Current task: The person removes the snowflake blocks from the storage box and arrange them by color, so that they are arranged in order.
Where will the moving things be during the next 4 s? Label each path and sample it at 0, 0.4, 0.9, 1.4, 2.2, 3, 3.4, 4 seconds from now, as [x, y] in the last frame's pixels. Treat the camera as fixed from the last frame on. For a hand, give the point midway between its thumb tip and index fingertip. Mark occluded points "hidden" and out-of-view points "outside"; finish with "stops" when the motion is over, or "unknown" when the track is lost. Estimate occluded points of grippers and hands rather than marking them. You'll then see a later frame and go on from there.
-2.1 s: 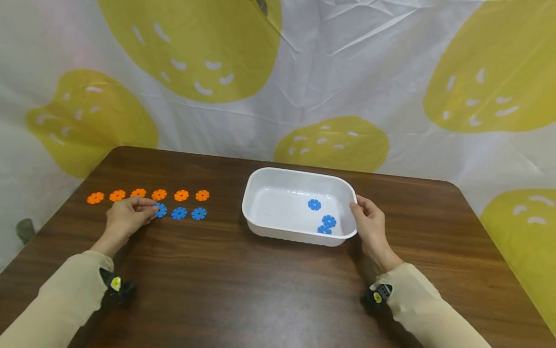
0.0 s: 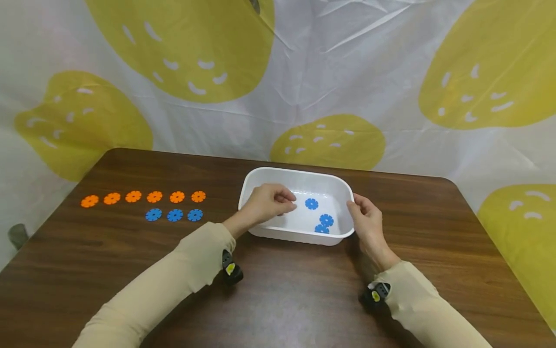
blue snowflake block: [322, 229] [322, 229] [322, 229] [323, 229] [324, 230] [321, 226] [318, 212] [295, 196]
left hand: [297, 203] [315, 217] [321, 224] [321, 227] [322, 227] [321, 219] [319, 208] [296, 193]

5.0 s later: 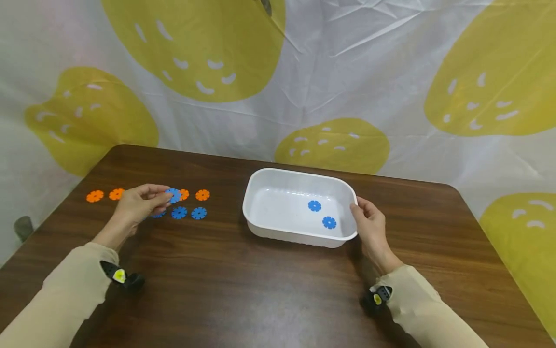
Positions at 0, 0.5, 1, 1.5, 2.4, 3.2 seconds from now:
blue snowflake block: [173, 195] [138, 207] [135, 210] stops
left hand: [180, 191] [148, 201] [143, 205] [144, 207] [208, 190] [295, 192]

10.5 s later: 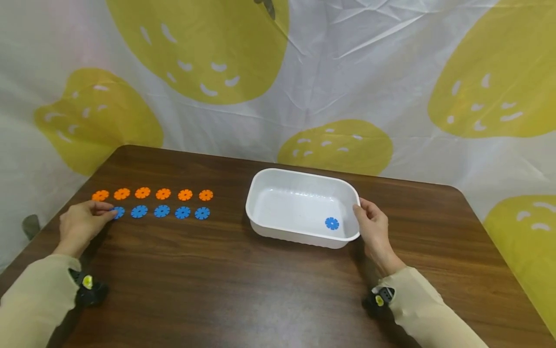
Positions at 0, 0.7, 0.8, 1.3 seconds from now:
left hand: [127, 207] [158, 189] [169, 186] [223, 181]

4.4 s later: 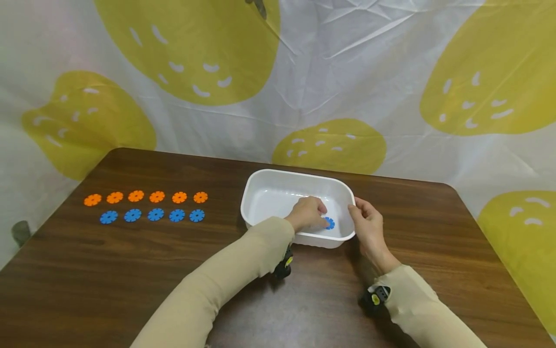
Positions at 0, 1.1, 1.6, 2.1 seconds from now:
blue snowflake block: [328, 223] [328, 223] [328, 221] [328, 210]

